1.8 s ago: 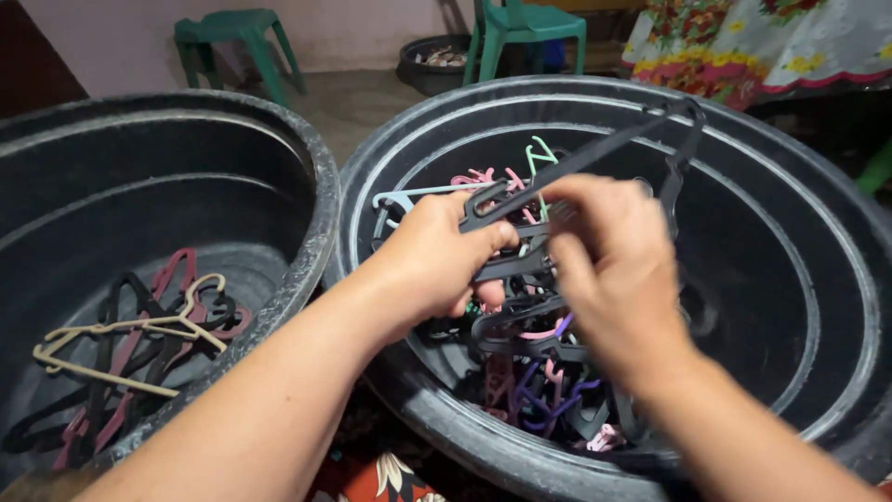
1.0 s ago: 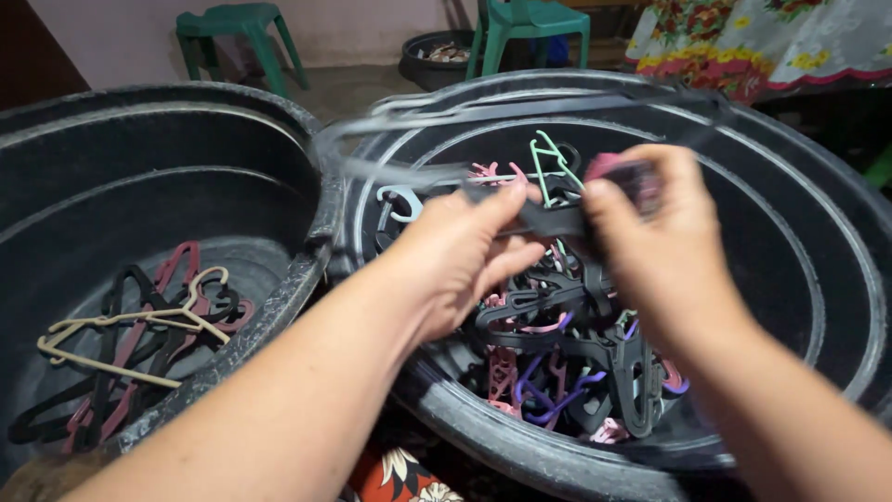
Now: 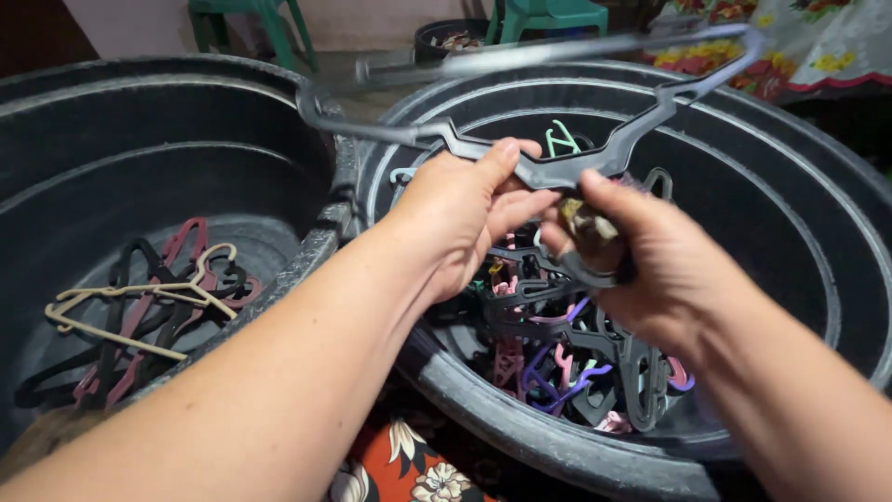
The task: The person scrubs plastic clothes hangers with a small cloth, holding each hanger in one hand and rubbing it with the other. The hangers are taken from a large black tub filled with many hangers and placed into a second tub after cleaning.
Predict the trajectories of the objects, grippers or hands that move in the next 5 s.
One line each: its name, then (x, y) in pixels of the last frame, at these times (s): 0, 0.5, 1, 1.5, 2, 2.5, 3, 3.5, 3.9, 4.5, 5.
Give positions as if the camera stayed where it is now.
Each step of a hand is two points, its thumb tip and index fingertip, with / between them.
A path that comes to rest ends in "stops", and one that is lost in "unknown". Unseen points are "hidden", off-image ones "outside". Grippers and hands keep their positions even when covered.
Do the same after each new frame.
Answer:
black plastic hanger: (537, 119) (473, 101) (572, 158) (610, 143) (531, 123) (523, 68) (483, 169) (535, 220) (567, 149) (431, 127) (439, 116)
small pink, yellow and white cloth: (591, 226) (599, 218) (685, 189) (692, 194) (630, 204) (668, 191) (563, 292) (547, 286) (665, 201) (611, 227) (628, 236)
left hand: (504, 143)/(535, 157) (469, 119)/(495, 130) (528, 170)/(553, 188) (617, 256)/(595, 174) (499, 142)/(520, 131) (486, 101)/(524, 104) (454, 149)/(493, 172) (493, 180)/(522, 219) (457, 103)/(525, 105) (498, 136)/(479, 96) (488, 114)/(479, 99)
right hand: (604, 175)/(590, 192) (589, 201)/(574, 219) (678, 146)/(659, 166) (698, 158)/(685, 167) (610, 162)/(598, 183) (684, 136)/(660, 154) (545, 246)/(543, 268) (541, 249)/(533, 259) (685, 159)/(667, 172) (616, 177)/(608, 196) (636, 173)/(623, 174)

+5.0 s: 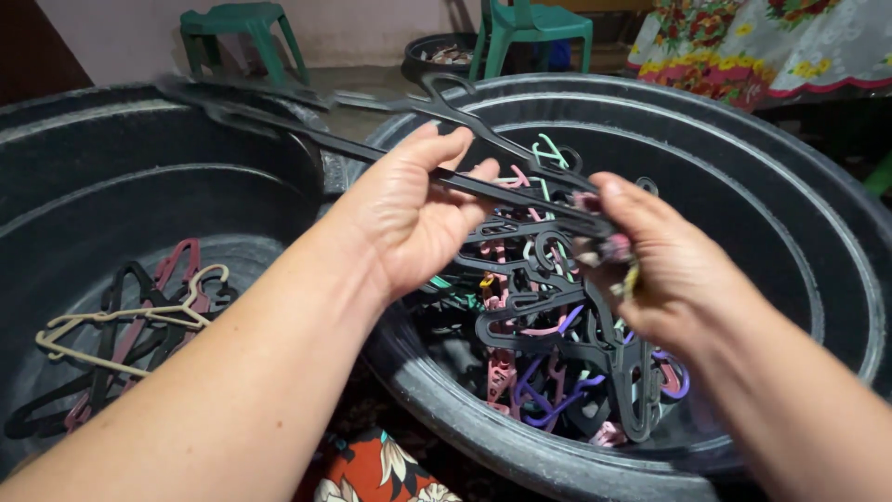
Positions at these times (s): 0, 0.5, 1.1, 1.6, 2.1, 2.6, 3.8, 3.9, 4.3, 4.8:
black plastic hanger: (418, 139) (512, 202) (543, 255) (423, 153) (435, 164) (515, 218) (533, 234) (537, 231) (569, 135) (463, 150)
small pink, yellow and white cloth: (608, 251) (591, 252) (619, 204) (579, 255) (582, 255) (565, 220) (662, 217) (667, 214) (700, 212) (509, 290)
left hand: (465, 137)/(457, 122) (520, 210)/(548, 219) (540, 246)/(574, 268) (446, 163)/(477, 159) (472, 194)/(494, 167) (505, 251)/(550, 222) (505, 278)/(563, 253) (509, 260)/(548, 240) (464, 125)/(518, 152) (450, 169)/(473, 157)
right hand: (612, 189)/(600, 190) (582, 191)/(589, 178) (626, 213)/(601, 181) (588, 211)/(568, 206) (602, 185)/(572, 223) (589, 221)/(562, 169) (647, 168)/(639, 189) (672, 161)/(665, 187) (754, 180)/(718, 198) (508, 238)/(501, 258)

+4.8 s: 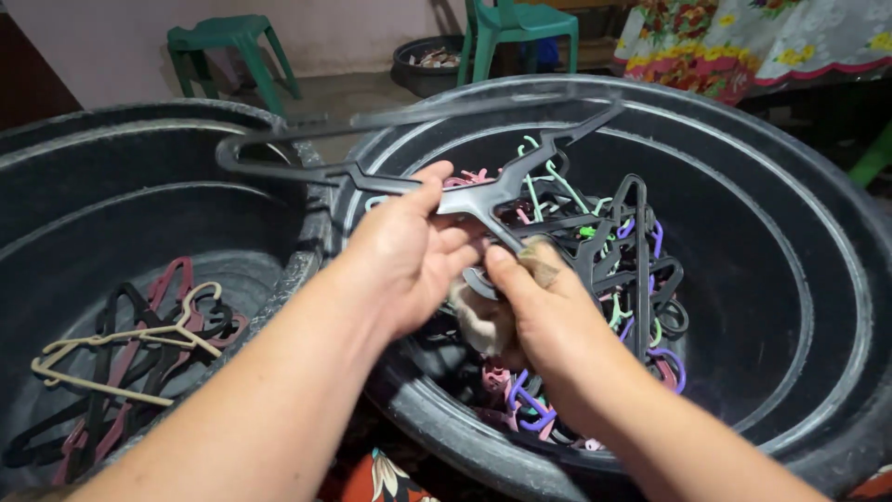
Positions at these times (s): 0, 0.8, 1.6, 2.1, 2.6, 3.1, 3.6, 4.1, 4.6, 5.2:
black plastic hanger: (446, 160) (509, 171) (466, 159) (437, 148) (393, 134) (264, 143) (209, 255) (150, 374) stops
black plastic hanger: (620, 286) (620, 286) (620, 286) (620, 286) (620, 286) (620, 286) (620, 286) (620, 286) (620, 286) (517, 249)
small pink, yellow and white cloth: (499, 300) (563, 230) (648, 178) (517, 237) (625, 423) (625, 423) (625, 423) (625, 423) (561, 425) (427, 370)
left hand: (433, 179)/(458, 166) (450, 184)/(475, 198) (415, 178)/(435, 183) (390, 156)/(438, 169) (359, 123)/(410, 132) (195, 146)/(243, 169) (321, 152)/(362, 178) (397, 179)/(440, 191) (467, 228)/(484, 225) (535, 237)/(544, 258)
right hand: (494, 248)/(489, 268) (528, 229)/(511, 242) (654, 165)/(654, 170) (647, 169)/(567, 174) (573, 153)/(522, 148) (502, 161)/(434, 169) (537, 171)/(459, 153) (599, 226)/(565, 242) (560, 380)/(585, 331) (551, 261)/(553, 269)

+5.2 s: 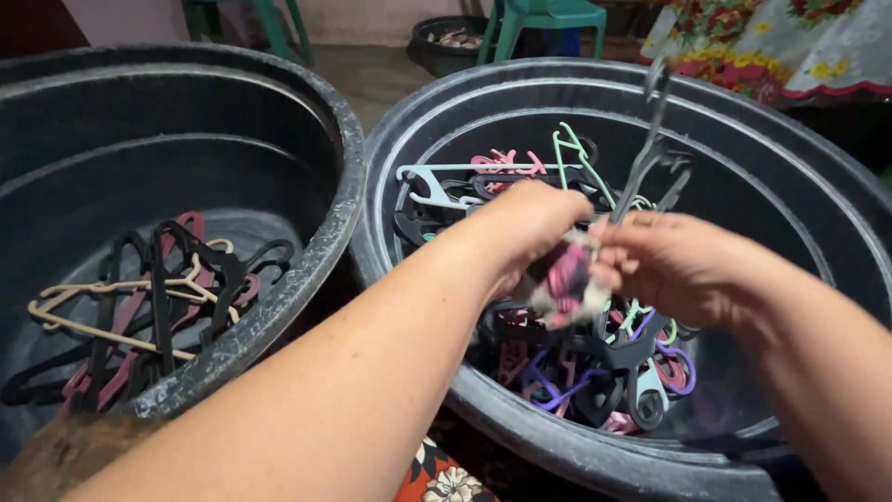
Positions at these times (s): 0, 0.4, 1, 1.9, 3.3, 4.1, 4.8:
black plastic hanger: (644, 174) (677, 184) (593, 189) (651, 170) (693, 150) (710, 144) (673, 124)
small pink, yellow and white cloth: (569, 276) (611, 226) (609, 204) (646, 251) (711, 208) (811, 157) (768, 195)
left hand: (595, 198)/(597, 223) (628, 199)/(632, 216) (538, 155)/(568, 179) (585, 163)/(612, 173) (532, 98)/(563, 131) (512, 125)/(535, 152) (496, 117)/(520, 142)
right hand: (601, 229)/(600, 238) (636, 181)/(619, 195) (540, 237)/(541, 176) (638, 207)/(599, 182) (613, 199)/(619, 191) (681, 177)/(689, 167) (730, 202)/(702, 195)

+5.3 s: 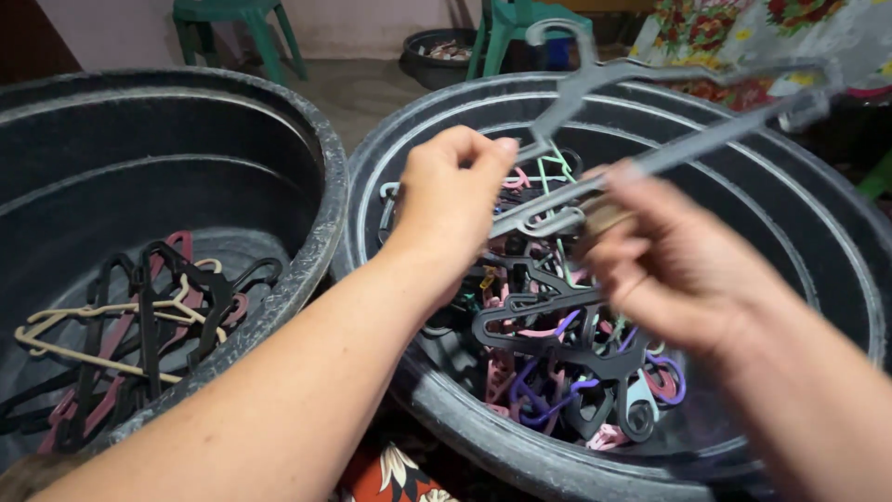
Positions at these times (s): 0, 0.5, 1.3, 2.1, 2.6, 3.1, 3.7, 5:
black plastic hanger: (634, 125) (613, 144) (607, 110) (603, 132) (630, 151) (638, 150) (635, 176) (514, 168)
small pink, yellow and white cloth: (602, 223) (561, 252) (539, 231) (567, 227) (570, 241) (579, 249) (570, 262) (624, 223)
left hand: (508, 147)/(502, 178) (502, 146)/(493, 175) (485, 130)/(475, 153) (490, 131)/(478, 149) (510, 151)/(498, 166) (513, 147)/(501, 163) (513, 168)/(503, 184) (532, 169)/(535, 130)
right hand: (621, 175)/(626, 196) (592, 207)/(557, 250) (572, 218)/(528, 226) (635, 148)/(557, 212) (574, 197)/(570, 212) (600, 203)/(605, 227) (600, 218)/(606, 239) (665, 183)/(650, 198)

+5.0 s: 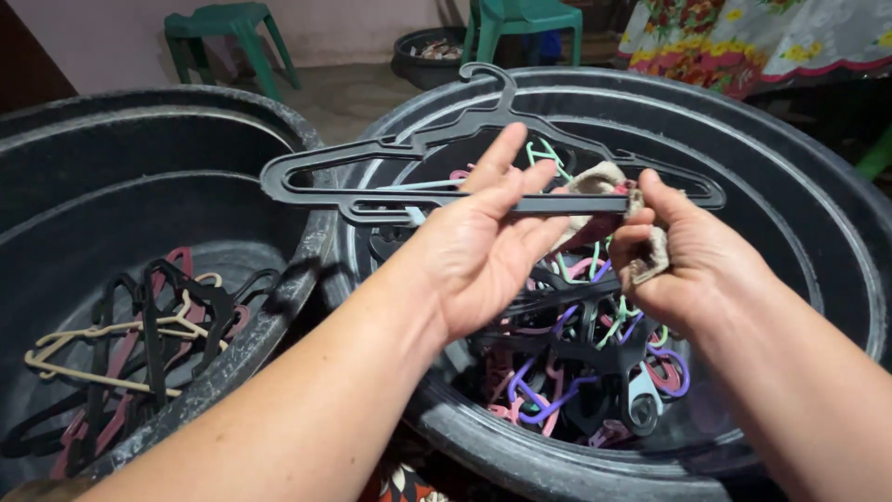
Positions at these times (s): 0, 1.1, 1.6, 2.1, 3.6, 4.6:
black plastic hanger: (499, 167) (469, 129) (472, 160) (490, 157) (416, 149) (452, 142)
small pink, yellow and white cloth: (613, 216) (737, 177) (625, 222) (623, 243) (653, 182) (678, 201)
left hand: (515, 168)/(517, 127) (490, 143)/(494, 107) (532, 177)/(539, 153) (526, 160)/(540, 164) (530, 185)/(550, 181) (548, 162)/(571, 165)
right hand: (652, 174)/(638, 190) (778, 147)/(745, 142) (622, 184)/(612, 181) (647, 174)/(653, 211) (670, 139)/(683, 139) (704, 160)/(661, 181)

